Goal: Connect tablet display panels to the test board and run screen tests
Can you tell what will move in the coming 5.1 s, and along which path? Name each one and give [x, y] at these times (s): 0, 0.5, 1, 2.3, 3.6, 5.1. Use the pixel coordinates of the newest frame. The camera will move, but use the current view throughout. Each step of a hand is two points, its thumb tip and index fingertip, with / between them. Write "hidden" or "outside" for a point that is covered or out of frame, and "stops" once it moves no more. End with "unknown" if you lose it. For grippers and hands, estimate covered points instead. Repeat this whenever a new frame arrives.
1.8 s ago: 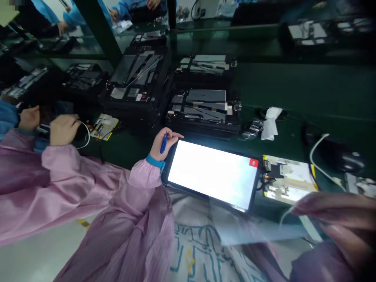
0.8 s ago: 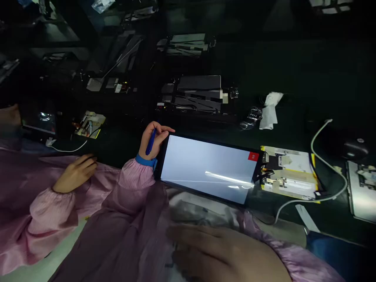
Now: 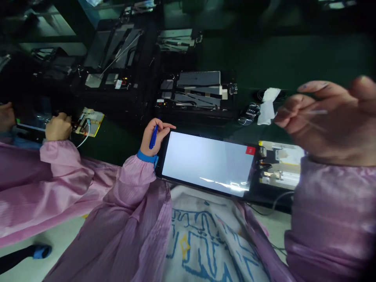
transparent plastic film: [258, 153] [238, 161] [212, 172] [216, 203] [228, 173] hidden

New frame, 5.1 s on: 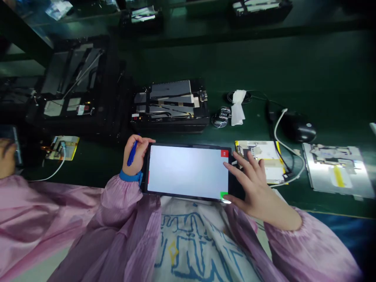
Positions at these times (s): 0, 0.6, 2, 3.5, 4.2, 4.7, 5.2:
tablet display panel: [188, 172] [189, 174] [185, 169] [179, 167] [180, 169] [182, 173] [181, 173]
white USB cable: [303, 164] [303, 164] [333, 169] [321, 169] [322, 172] [305, 173] [312, 169]
left hand: [148, 141]/[142, 143] [150, 143]/[144, 146] [149, 139]/[139, 139] [151, 140]/[135, 141] [147, 139]/[134, 143] [149, 142]/[137, 144] [148, 143]/[135, 146]
right hand: [226, 191]/[224, 165] [200, 200]/[190, 191] [366, 141]/[341, 131] [235, 171]/[231, 181] [235, 171]/[230, 182] [229, 181]/[220, 180] [231, 187]/[224, 177]

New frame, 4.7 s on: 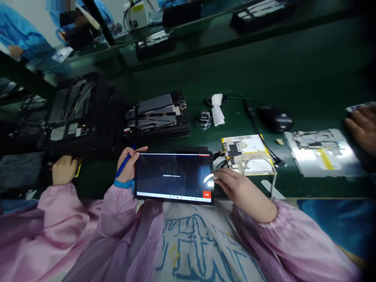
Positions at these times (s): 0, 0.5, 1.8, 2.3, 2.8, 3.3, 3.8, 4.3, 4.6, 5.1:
white USB cable: [267, 162] [271, 157] [273, 151] stops
black USB adapter cable: [260, 136] [260, 136] [257, 131] [257, 135] [259, 135] [261, 134] [264, 133] [222, 139] [229, 143] [230, 143]
right hand: [215, 180]/[209, 179] [217, 184]/[211, 177] [275, 157]/[283, 162] [276, 154]/[282, 152] [270, 157]/[272, 158] [281, 156]/[284, 156] [290, 155]/[285, 156] [227, 179]/[229, 173] [219, 174]/[226, 172] [218, 174]/[223, 172]

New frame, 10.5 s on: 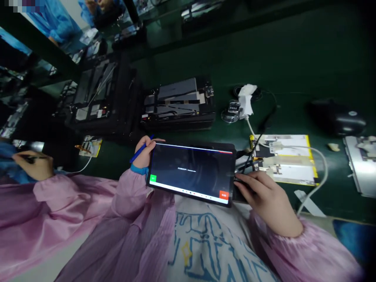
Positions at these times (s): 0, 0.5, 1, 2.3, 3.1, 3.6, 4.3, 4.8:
tablet display panel: [191, 172] [190, 172] [188, 174] [188, 175] [186, 166] [186, 166] [188, 164] [189, 163]
black USB adapter cable: [254, 147] [257, 146] [306, 151] stops
left hand: [157, 142]/[147, 146] [157, 143]/[148, 148] [155, 142]/[150, 148] [154, 142]/[150, 148] [153, 141]/[148, 146] [153, 142]/[148, 146] [148, 143]/[144, 146] [151, 142]/[146, 145]

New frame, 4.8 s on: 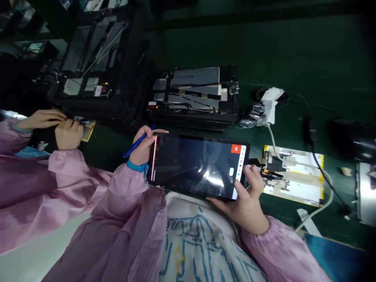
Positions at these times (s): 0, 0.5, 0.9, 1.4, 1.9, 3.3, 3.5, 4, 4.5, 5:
tablet display panel: [199, 167] [197, 168] [195, 165] [194, 162] [194, 162] [193, 163] [193, 164] [190, 166] [212, 182] [193, 165]
blue pen: [137, 143] [137, 142] [136, 141] [135, 141] [135, 139] [133, 140] [133, 140] [133, 147] [113, 192] [141, 186]
left hand: [157, 136]/[149, 138] [157, 135]/[149, 137] [156, 134]/[149, 136] [155, 133]/[148, 134] [155, 133]/[149, 133] [154, 134]/[147, 135] [153, 135]/[146, 135] [155, 141]/[143, 142] [137, 179]/[118, 185] [157, 187]/[149, 185]
right hand: [209, 194]/[237, 182] [229, 195]/[259, 174] [238, 195]/[266, 184] [277, 160]/[286, 150] [278, 169]/[263, 164] [271, 168]/[267, 170] [270, 168]/[268, 169] [273, 170]/[273, 172] [280, 191]/[261, 179] [221, 173]/[219, 160]

